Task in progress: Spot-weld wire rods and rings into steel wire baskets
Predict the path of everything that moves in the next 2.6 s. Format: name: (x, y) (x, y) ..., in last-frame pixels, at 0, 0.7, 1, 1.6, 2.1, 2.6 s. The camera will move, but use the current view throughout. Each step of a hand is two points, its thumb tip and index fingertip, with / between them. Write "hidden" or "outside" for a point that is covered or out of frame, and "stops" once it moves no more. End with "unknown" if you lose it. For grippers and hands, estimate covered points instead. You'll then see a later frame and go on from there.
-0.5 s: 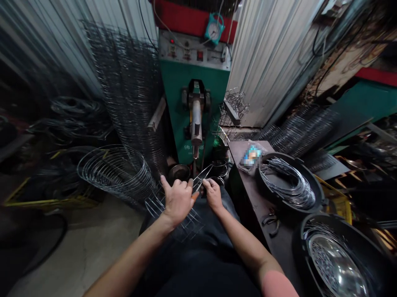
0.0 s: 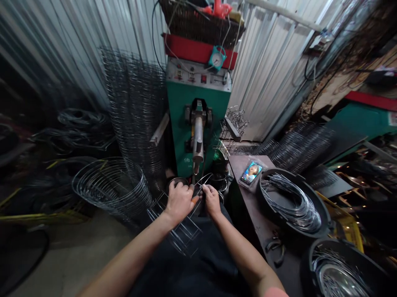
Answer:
steel wire basket with loop handle: (177, 223) (178, 208) (179, 208) (182, 213) (178, 211) (183, 212)
left hand: (199, 196)/(194, 188) (196, 184)/(192, 181) (196, 183)/(192, 182) (197, 183)/(192, 183) (192, 181)/(188, 181) (192, 186)/(187, 177)
right hand: (203, 185)/(202, 191) (200, 175)/(199, 179) (201, 193)/(198, 193) (203, 215)/(197, 215) (199, 213)/(194, 215) (199, 212)/(193, 214)

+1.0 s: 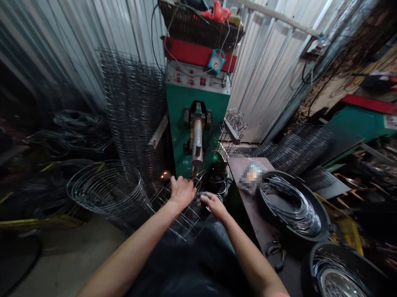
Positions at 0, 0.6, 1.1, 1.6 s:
right hand: (200, 197)/(198, 197) (202, 219)/(196, 219) (198, 218)/(193, 220) (198, 217)/(192, 219)

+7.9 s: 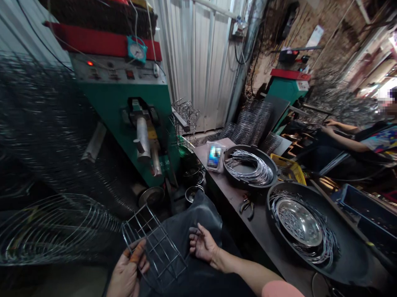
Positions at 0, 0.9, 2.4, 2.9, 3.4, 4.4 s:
rectangular steel wire basket: (154, 247) (160, 230) hidden hidden hidden (153, 231)
oval steel wire ring: hidden hidden hidden hidden (286, 142) (187, 221)
left hand: (147, 244)/(144, 241) (157, 233)/(152, 230) unknown
right hand: (198, 222)/(193, 230) (247, 175)/(248, 173) (260, 169)/(262, 170) (270, 165)/(270, 168) (286, 137)/(285, 141) (205, 196)/(203, 199)

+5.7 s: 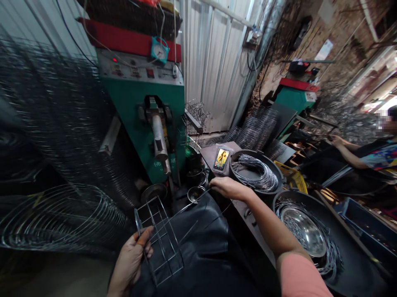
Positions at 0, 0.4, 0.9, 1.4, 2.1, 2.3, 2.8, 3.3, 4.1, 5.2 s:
rectangular steel wire basket: (159, 241) (163, 238) (163, 219) (162, 203) (161, 193) (161, 192) (161, 191) (160, 193) (153, 186) (158, 184)
oval steel wire ring: (188, 217) (190, 198) (176, 209) (174, 201) (173, 190) (173, 189) (172, 185) (175, 185) (173, 179) (169, 175)
left hand: (154, 230)/(151, 230) (158, 230)/(156, 228) (159, 204)/(154, 205) (159, 190)/(156, 193) (157, 181)/(155, 185) (157, 180)/(155, 183) (157, 179)/(154, 182) (159, 181)/(154, 182) (153, 177)/(151, 178) (155, 172)/(152, 176)
right hand: (212, 189)/(206, 189) (227, 170)/(222, 170) (188, 183)/(187, 182) (184, 177)/(183, 178) (181, 169)/(181, 171) (181, 168)/(180, 170) (179, 171)/(177, 169) (153, 225)/(149, 214) (182, 176)/(180, 177) (183, 168)/(182, 169)

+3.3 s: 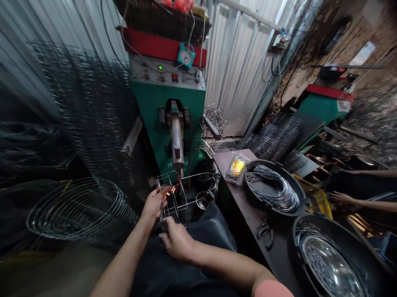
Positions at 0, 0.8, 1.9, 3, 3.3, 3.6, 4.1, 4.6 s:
rectangular steel wire basket: (172, 200) (166, 193) (171, 190) (170, 192) (169, 192) (149, 225) (169, 249) (171, 239)
oval steel wire ring: (188, 194) (186, 187) (182, 183) (183, 183) (182, 183) (171, 199) (185, 218) (189, 233)
left hand: (172, 188)/(167, 188) (167, 183)/(164, 184) (169, 179)/(166, 181) (170, 176)/(166, 179) (167, 181)/(165, 184) (141, 215)/(138, 219) (134, 232)/(148, 228) (171, 281)/(169, 258)
right hand: (161, 236)/(159, 223) (195, 185)/(193, 185) (196, 175)/(196, 177) (196, 173)/(196, 175) (195, 178)/(195, 179) (201, 217)/(198, 209) (191, 247)/(185, 247) (186, 209)/(182, 214)

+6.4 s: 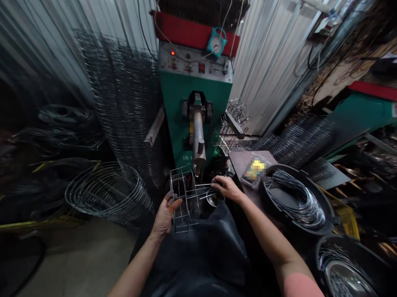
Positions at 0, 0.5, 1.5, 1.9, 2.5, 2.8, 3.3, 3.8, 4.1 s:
rectangular steel wire basket: (184, 199) (189, 195) (190, 196) (190, 197) (192, 194) (189, 190) stops
oval steel wire ring: (197, 193) (200, 187) (199, 185) (201, 185) (203, 183) (200, 180) (199, 178) (201, 179) (201, 182)
left hand: (180, 199)/(175, 193) (185, 189)/(181, 189) (184, 186)/(181, 186) (185, 185)/(182, 186) (186, 184)/(182, 184) (185, 182)/(180, 183) (184, 180)/(180, 181) (185, 176)/(182, 178) (185, 176)/(183, 177)
right hand: (211, 185)/(212, 186) (211, 178)/(212, 179) (211, 178)/(210, 173) (215, 177)/(213, 176) (213, 181)/(216, 180) (211, 177)/(215, 178) (206, 175)/(212, 175) (207, 171)/(212, 173) (207, 171)/(212, 173)

